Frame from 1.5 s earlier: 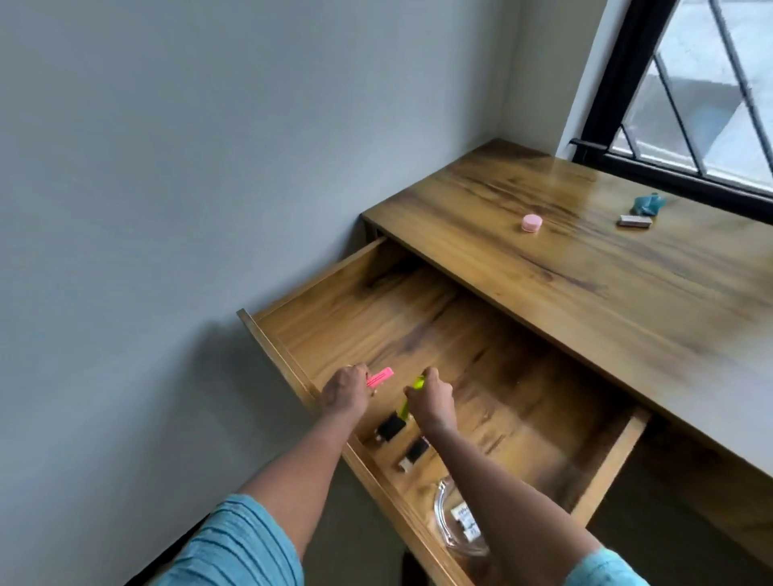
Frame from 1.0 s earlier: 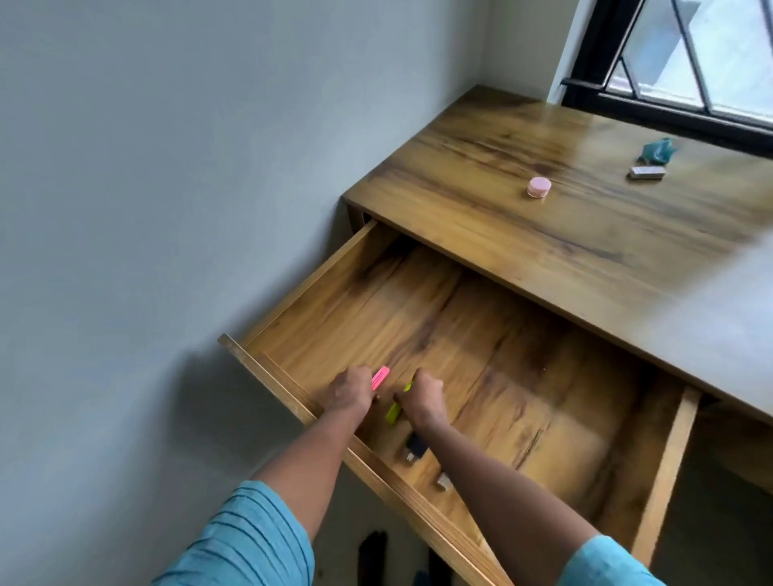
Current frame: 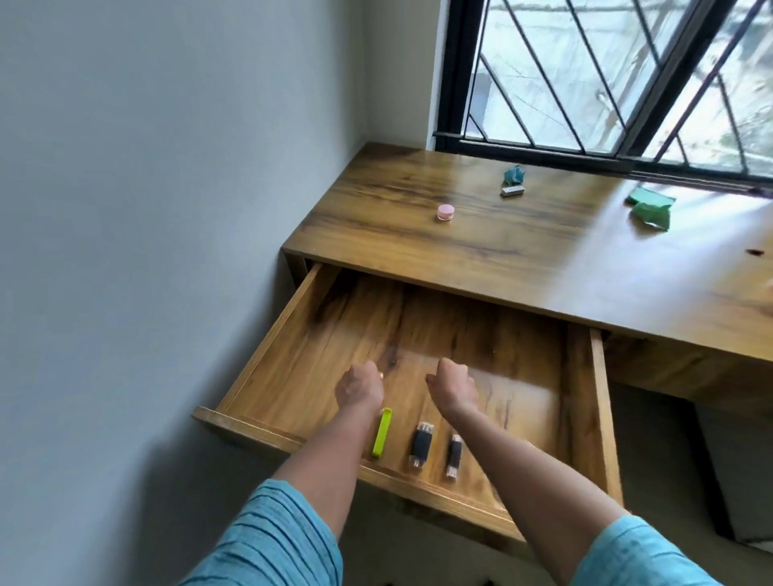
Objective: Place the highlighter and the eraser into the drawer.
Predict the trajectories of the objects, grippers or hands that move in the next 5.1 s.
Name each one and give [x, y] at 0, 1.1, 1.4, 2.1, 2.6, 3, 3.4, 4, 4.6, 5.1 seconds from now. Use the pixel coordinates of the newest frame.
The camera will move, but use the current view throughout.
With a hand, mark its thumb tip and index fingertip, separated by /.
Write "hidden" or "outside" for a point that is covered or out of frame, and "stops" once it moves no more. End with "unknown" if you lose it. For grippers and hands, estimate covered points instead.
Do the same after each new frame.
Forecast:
eraser in printed sleeve: [512, 191] [512, 191] [512, 191] [525, 194] [534, 197] [590, 230] [632, 302] [397, 357] [315, 377] [308, 382]
small black adapter: [755, 253] [755, 253] [755, 253] hidden hidden hidden hidden [469, 356] [329, 391] [322, 402]
left hand: [375, 374]/[368, 377] [745, 309]/[728, 296] [661, 256]/[652, 245] [534, 185]/[517, 172] [537, 194]/[523, 192] [600, 248]/[588, 239] [639, 310]/[619, 299] [392, 362]/[393, 356] [310, 382]/[310, 379] [307, 396]/[298, 383]
right hand: [433, 375]/[432, 382] outside outside [731, 240]/[723, 235] [711, 240]/[697, 230] [734, 268]/[711, 259] [699, 343]/[678, 321] [464, 359]/[455, 339] [324, 393]/[331, 387] [320, 402]/[323, 391]

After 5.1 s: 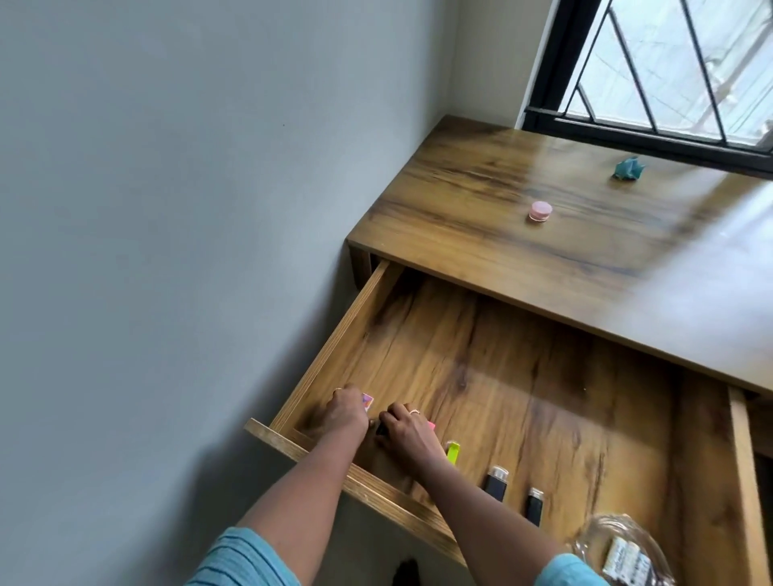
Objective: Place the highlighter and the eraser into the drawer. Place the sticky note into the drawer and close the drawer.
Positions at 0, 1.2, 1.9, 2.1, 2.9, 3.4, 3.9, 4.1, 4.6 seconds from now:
small round pink container: [540, 211] [540, 211] [540, 211] [540, 211] [560, 226] [607, 367] [586, 441] [586, 443] [572, 432]
small round pink container: outside outside outside outside outside [653, 380] [624, 461] [624, 461] hidden
left hand: [363, 416]/[354, 398] outside outside [736, 286]/[727, 277] [556, 222]/[566, 214] [606, 374]/[619, 354] [590, 443]/[591, 422] [603, 454]/[595, 411] [719, 460]/[708, 424]
right hand: [377, 428]/[380, 412] outside outside outside [735, 327]/[727, 292] [668, 408]/[658, 371] [652, 476]/[638, 443] [649, 472]/[642, 440] [747, 457]/[736, 420]

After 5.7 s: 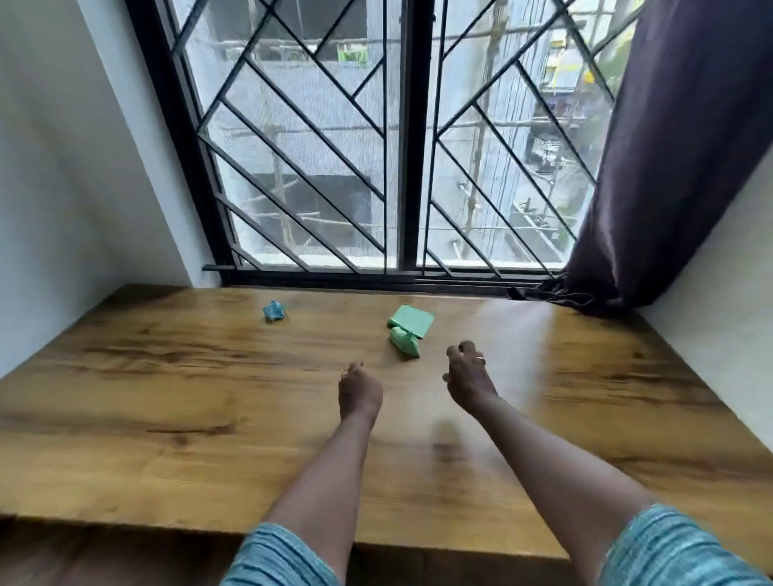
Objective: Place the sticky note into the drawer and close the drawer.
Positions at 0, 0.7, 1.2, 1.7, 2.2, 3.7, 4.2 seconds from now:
green sticky note pad: [412, 320] [412, 311] [418, 292] [412, 308] [383, 434] outside hidden
left hand: [362, 380]/[358, 367] [387, 313]/[383, 319] [397, 298]/[394, 295] [383, 302]/[390, 293] [349, 417]/[354, 410] outside outside
right hand: [454, 372]/[452, 356] [420, 330]/[424, 306] [422, 317]/[429, 301] [429, 318]/[424, 317] [409, 408]/[409, 402] outside outside

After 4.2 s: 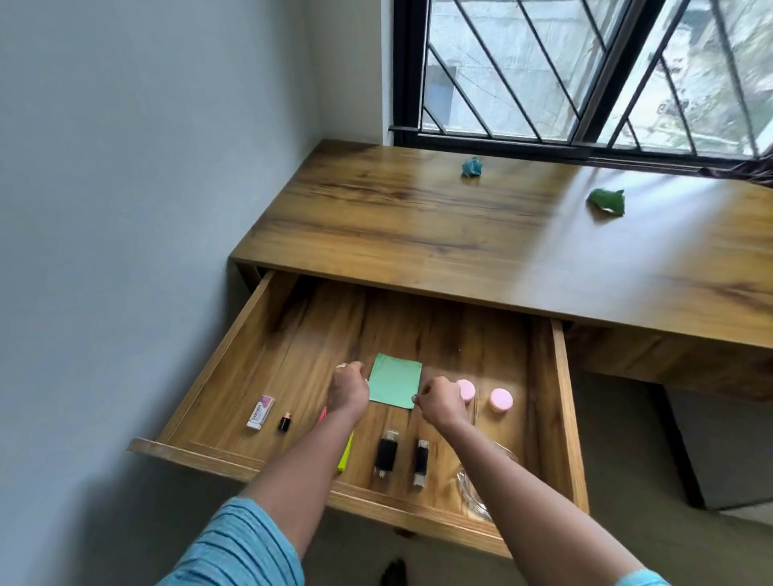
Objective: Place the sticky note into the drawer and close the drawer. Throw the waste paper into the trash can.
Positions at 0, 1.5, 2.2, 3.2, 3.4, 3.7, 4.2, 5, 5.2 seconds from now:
wooden drawer: [374, 405] [393, 368] [400, 303] [408, 270] stops
crumpled blue paper: [471, 167] [471, 167] [471, 167] [471, 167] [471, 167] [471, 167] [473, 172] [399, 221] [327, 270]
crumpled green paper: [606, 202] [606, 202] [606, 202] [606, 202] [606, 202] [606, 202] [590, 191] [435, 205] [359, 253]
left hand: [360, 378]/[359, 363] [362, 387]/[365, 388] [371, 279]/[381, 296] [408, 272]/[410, 252] [460, 218]/[462, 228] [478, 181]/[459, 173] [485, 172]/[473, 152] [417, 215]/[400, 203] [349, 259]/[324, 250]
right hand: [416, 399]/[419, 401] [452, 414]/[443, 407] [477, 320]/[467, 330] [503, 246]/[515, 263] [541, 222]/[546, 227] [595, 199]/[606, 196] [595, 196]/[590, 196] [436, 211]/[427, 203] [356, 263]/[352, 245]

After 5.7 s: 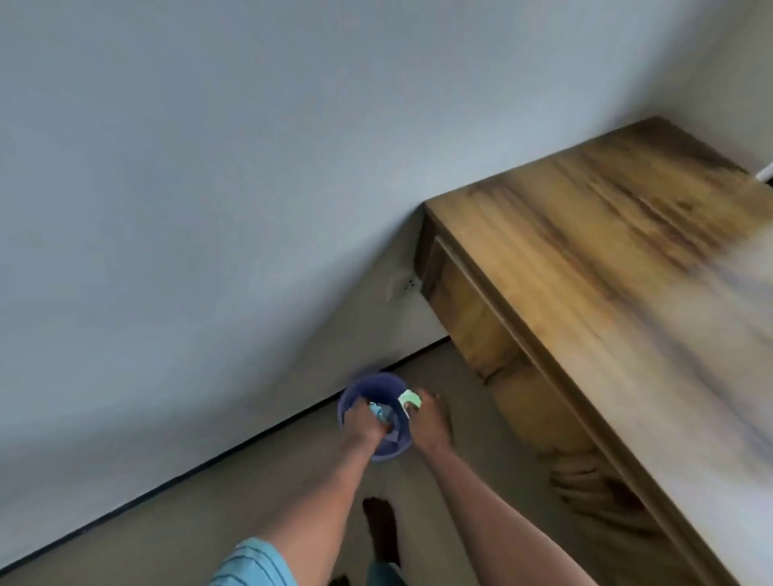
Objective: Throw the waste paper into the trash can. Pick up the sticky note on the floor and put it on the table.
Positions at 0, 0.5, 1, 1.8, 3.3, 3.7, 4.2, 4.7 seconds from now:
crumpled blue paper: [378, 411] [369, 428] [369, 428] hidden hidden hidden hidden hidden
crumpled green paper: [409, 400] [375, 420] [375, 420] hidden hidden hidden hidden hidden
left hand: [389, 420]/[368, 400] [383, 427]/[363, 420] [359, 449]/[357, 446] outside outside outside outside outside
right hand: [411, 403]/[411, 390] [408, 411]/[407, 408] [370, 435]/[365, 435] outside outside outside outside outside

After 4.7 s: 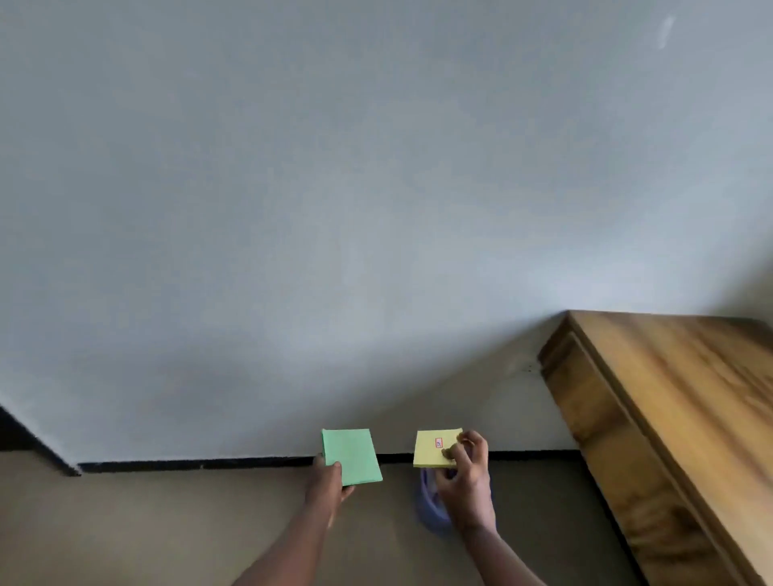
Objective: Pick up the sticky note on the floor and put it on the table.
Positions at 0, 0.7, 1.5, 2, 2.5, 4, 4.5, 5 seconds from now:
green sticky note pad: [351, 455] [763, 435] outside outside hidden hidden hidden hidden
yellow sticky note pad with patterned back: [438, 448] outside outside outside hidden hidden hidden hidden
left hand: [334, 472]/[337, 457] [736, 432]/[727, 424] [750, 422]/[721, 395] [557, 554]/[535, 527] outside outside outside outside
right hand: [441, 486]/[441, 467] outside outside [627, 569]/[620, 550] outside outside outside outside

